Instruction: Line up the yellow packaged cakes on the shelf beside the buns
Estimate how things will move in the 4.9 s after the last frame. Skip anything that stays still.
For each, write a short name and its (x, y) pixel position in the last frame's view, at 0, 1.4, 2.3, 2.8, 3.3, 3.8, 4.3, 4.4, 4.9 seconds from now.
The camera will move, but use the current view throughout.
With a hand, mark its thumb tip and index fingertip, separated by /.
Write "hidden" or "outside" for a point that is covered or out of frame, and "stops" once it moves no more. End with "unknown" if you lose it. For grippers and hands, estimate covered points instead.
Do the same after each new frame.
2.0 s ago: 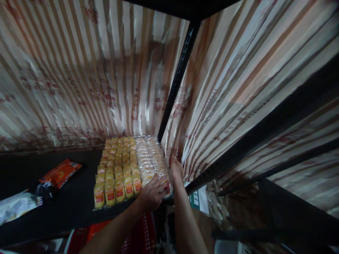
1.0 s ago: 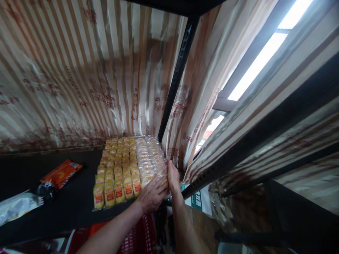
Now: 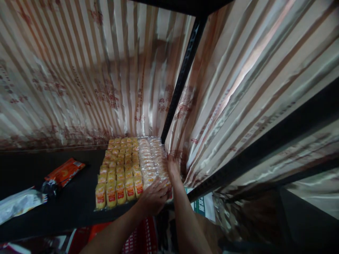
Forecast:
left hand: (165, 203)/(171, 193) (165, 201)/(173, 192) (153, 230)/(158, 215) (116, 227)/(123, 213) (113, 242)/(124, 228) (144, 225)/(151, 210) (146, 222)/(153, 210) (146, 222)/(153, 209) (156, 222)/(165, 209)

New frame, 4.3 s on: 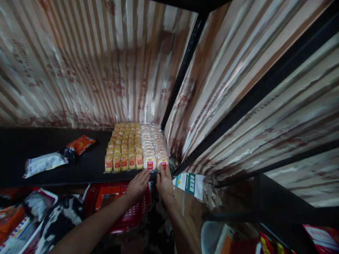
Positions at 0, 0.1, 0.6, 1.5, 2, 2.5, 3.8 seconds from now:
left hand: (145, 184)/(150, 177) (144, 184)/(150, 177) (152, 185)/(160, 177) (155, 182)/(161, 174) stops
right hand: (159, 175)/(160, 165) (159, 175)/(160, 165) (164, 169)/(167, 161) (165, 162)/(167, 158) (166, 159)/(169, 155) (167, 153)/(169, 150) (168, 141)/(163, 144)

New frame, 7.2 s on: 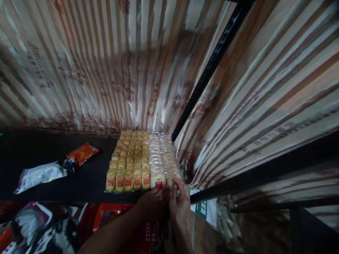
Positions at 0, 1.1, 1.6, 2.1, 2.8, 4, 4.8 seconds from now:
left hand: (167, 210)/(175, 194) (163, 207)/(167, 196) (167, 207)/(173, 195) (165, 205)/(171, 191) (156, 205)/(162, 190) (151, 204)/(161, 190) (162, 189)/(163, 174)
right hand: (175, 186)/(174, 178) (172, 201)/(170, 188) (174, 200)/(173, 187) (174, 200)/(171, 186) (174, 200)/(172, 188) (173, 200)/(170, 188) (162, 163)/(161, 155)

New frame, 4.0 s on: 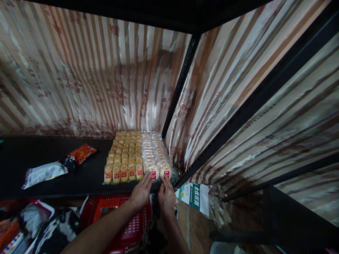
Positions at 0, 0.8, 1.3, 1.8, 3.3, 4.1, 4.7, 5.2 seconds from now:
row of clear-wrapped white buns: (161, 155) (161, 153) (162, 148) stops
left hand: (145, 191)/(153, 179) (153, 177)/(154, 165) (159, 176)/(160, 167) (160, 176)/(160, 168) (163, 178)/(163, 166) stops
right hand: (163, 185)/(161, 177) (153, 155)/(152, 149) (145, 149)/(145, 145) (141, 148)/(141, 141) (142, 142)/(142, 137) (143, 142)/(143, 137) stops

